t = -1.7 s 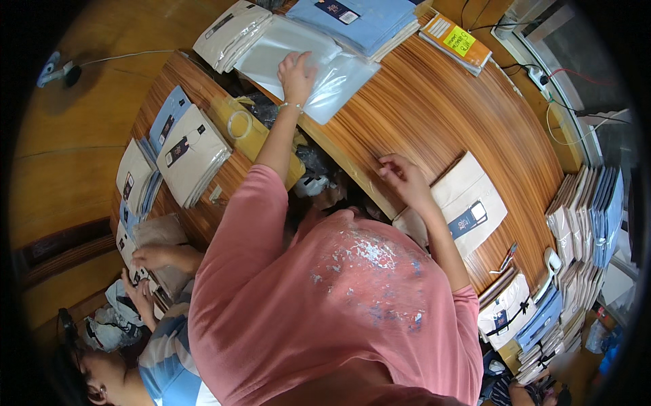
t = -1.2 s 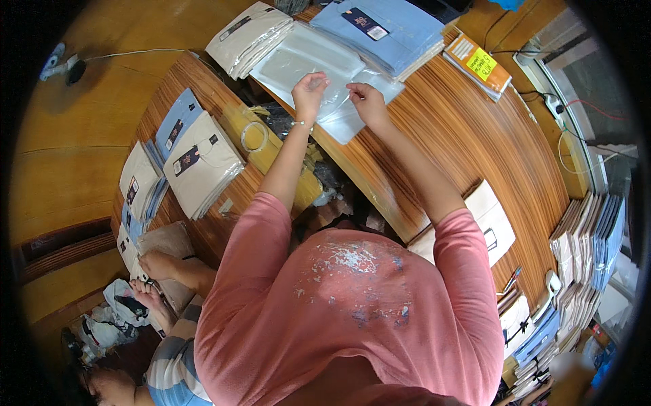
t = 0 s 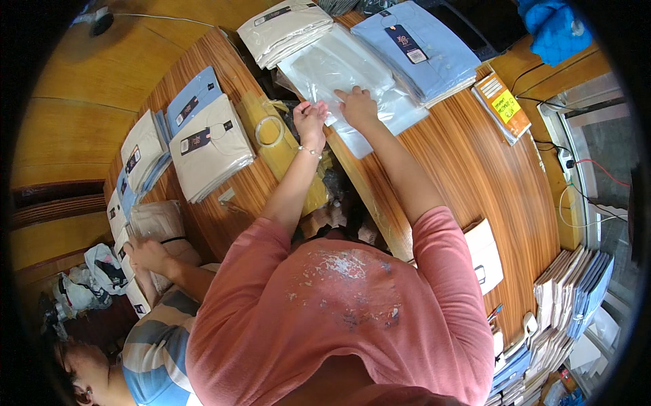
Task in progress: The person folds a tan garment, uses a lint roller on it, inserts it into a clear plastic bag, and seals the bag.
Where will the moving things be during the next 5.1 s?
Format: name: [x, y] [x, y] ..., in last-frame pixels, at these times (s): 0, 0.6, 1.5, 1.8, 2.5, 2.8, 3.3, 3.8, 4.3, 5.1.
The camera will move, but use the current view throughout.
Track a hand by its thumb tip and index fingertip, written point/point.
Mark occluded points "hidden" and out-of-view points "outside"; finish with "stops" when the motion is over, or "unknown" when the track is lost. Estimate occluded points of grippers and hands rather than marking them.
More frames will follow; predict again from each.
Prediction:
folded tan garment: [480, 259] [480, 259] [480, 259] [480, 259] [480, 259] [480, 259] [480, 259] [480, 259] [480, 259] [475, 286]
clear plastic bag: [341, 76] [339, 76] [333, 78] [324, 83] [416, 125] [517, 197] [542, 244] [545, 264] [522, 235] [511, 222]
left hand: [316, 100]/[311, 102] [309, 90]/[298, 93] [298, 105]/[299, 107] [283, 110]/[285, 112] [419, 95]/[415, 98] [514, 151]/[511, 152] [569, 220]/[564, 219] [518, 197]/[511, 190] [497, 217]/[494, 219] [479, 215]/[480, 208]
right hand: [339, 103]/[340, 93] [338, 102]/[339, 87] [338, 97]/[340, 87] [343, 89]/[342, 82] [438, 128]/[432, 112] [556, 197]/[549, 197] [560, 258]/[564, 256] [554, 279]/[554, 274] [518, 279]/[525, 269] [496, 264]/[493, 264]

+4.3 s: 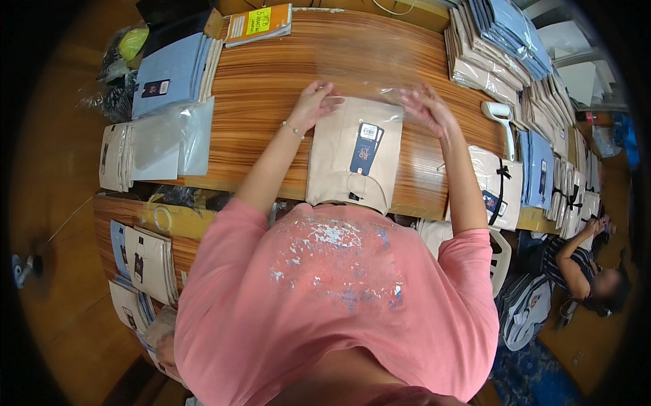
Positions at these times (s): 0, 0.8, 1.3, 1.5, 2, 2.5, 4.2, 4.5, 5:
clear plastic bag: [366, 66] [359, 70] [363, 74] [362, 77] [362, 87] [360, 86] [355, 128] [349, 137] [344, 147]
left hand: [330, 83]/[333, 87] [326, 98]/[324, 94] [327, 111]/[326, 101] [323, 120]/[322, 111] [335, 148]/[336, 130] [336, 121]/[334, 118] [312, 161]/[314, 148] [307, 185]/[309, 176] [302, 192]/[302, 191]
right hand: [415, 94]/[415, 81] [395, 109]/[394, 111] [401, 119]/[406, 120] [399, 129]/[405, 131] [392, 153]/[397, 141] [398, 120]/[400, 119] [387, 171]/[388, 160] [382, 194]/[382, 183] [384, 204]/[387, 199]

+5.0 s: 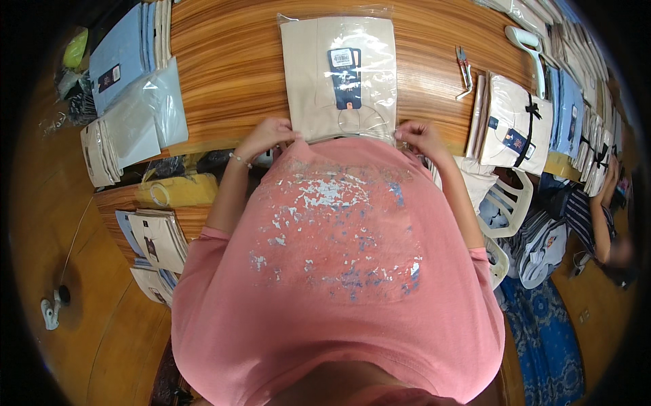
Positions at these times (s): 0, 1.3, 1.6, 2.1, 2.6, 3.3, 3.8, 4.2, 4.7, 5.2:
folded tan garment: [341, 78] [341, 28] [335, 22] [337, 22] [339, 26] [341, 24] [343, 25] [338, 27] [329, 29] [345, 20]
clear plastic bag: [340, 75] [340, 35] [335, 29] [336, 31] [337, 35] [340, 32] [343, 34] [338, 35] [327, 35] [344, 26]
left hand: [297, 133]/[298, 130] [337, 122]/[343, 106] [354, 110]/[352, 77] [364, 75]/[342, 41] [369, 65]/[344, 27] [365, 66]/[347, 30] [350, 93]/[344, 68] [345, 111]/[345, 86] [334, 75]/[339, 43] [325, 45]/[337, 40]
right hand: [395, 138]/[398, 132] [355, 103]/[360, 94] [357, 93]/[359, 91] [356, 104]/[356, 98] [383, 80]/[395, 65] [377, 76]/[381, 63] [386, 82]/[388, 64] [377, 79]/[377, 69] [353, 85]/[357, 65] [389, 58]/[395, 45]

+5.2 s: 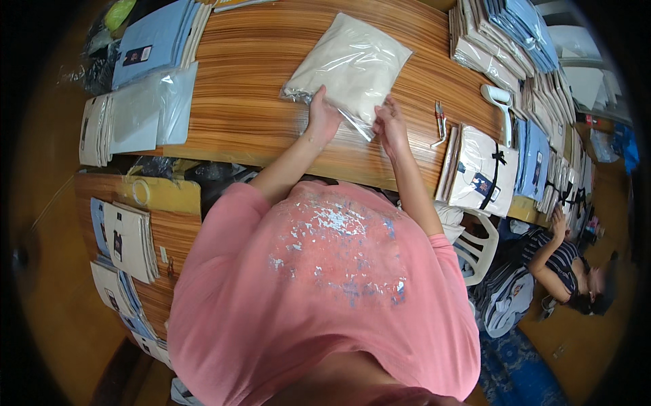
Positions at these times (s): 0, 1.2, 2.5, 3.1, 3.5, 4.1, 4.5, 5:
clear plastic bag: [347, 74] [350, 75] [351, 86] stops
left hand: [328, 87]/[338, 85] [337, 130]/[339, 117] [361, 125]/[383, 103] [356, 126]/[379, 102] stops
right hand: [378, 106]/[384, 97] [355, 109]/[349, 85] [319, 136]/[317, 132] [353, 147]/[354, 138] [355, 148]/[357, 145] [351, 172]/[350, 162] [372, 151]/[368, 147] [364, 160]/[362, 152]

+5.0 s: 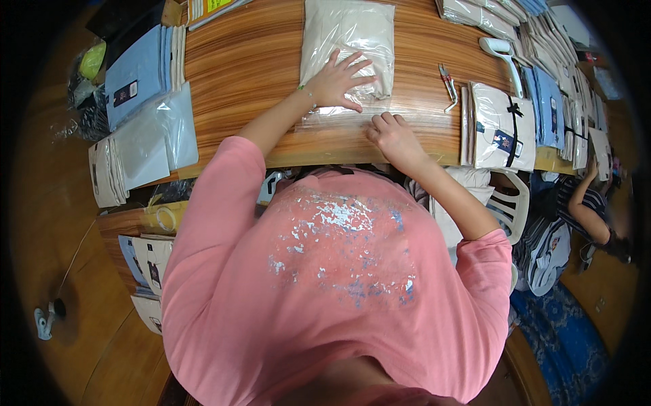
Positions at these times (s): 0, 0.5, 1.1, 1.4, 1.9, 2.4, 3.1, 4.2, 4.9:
clear plastic bag: [347, 63] [348, 61] [346, 66] [345, 64] [345, 61] [346, 46] [347, 44] stops
right hand: [380, 139]/[376, 131] [373, 145]/[371, 139] [406, 115]/[398, 101] [399, 114]/[393, 107] [390, 112]/[391, 107] [392, 67]/[391, 72] [390, 62]/[390, 65] [392, 51]/[391, 53] [389, 54]/[392, 50]

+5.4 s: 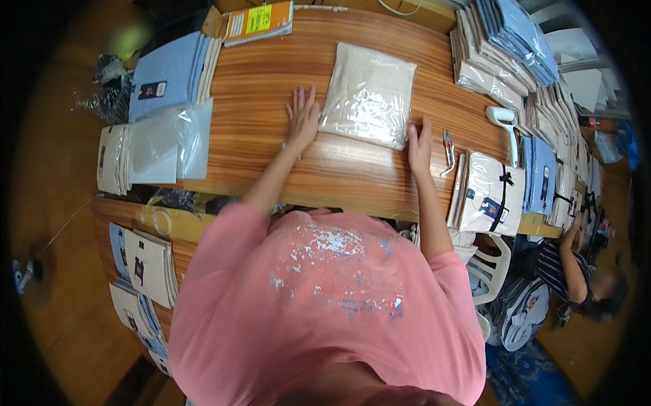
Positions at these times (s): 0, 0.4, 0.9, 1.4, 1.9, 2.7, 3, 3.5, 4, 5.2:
folded tan garment: [368, 95] [368, 65] [372, 87] [360, 105] [357, 102] [360, 108] [339, 152] [340, 146] [315, 142] [253, 110]
clear plastic bag: [368, 95] [368, 65] [372, 87] [360, 105] [357, 102] [360, 108] [339, 152] [340, 146] [315, 142] [253, 110]
left hand: [325, 112]/[319, 90] [337, 98]/[339, 79] [329, 29]/[308, 31] [353, 68]/[345, 55] [356, 71]/[351, 59] [356, 82]/[343, 62] [332, 127]/[318, 104] [305, 117]/[298, 93] [257, 120]/[264, 116] [153, 76]/[160, 74]
right hand: [406, 133]/[418, 118] [393, 112]/[393, 104] [422, 47]/[428, 35] [359, 68]/[367, 54] [357, 72]/[362, 60] [381, 71]/[388, 56] [357, 111]/[363, 91] [359, 99]/[363, 86] [353, 136]/[342, 138] [284, 111]/[283, 102]

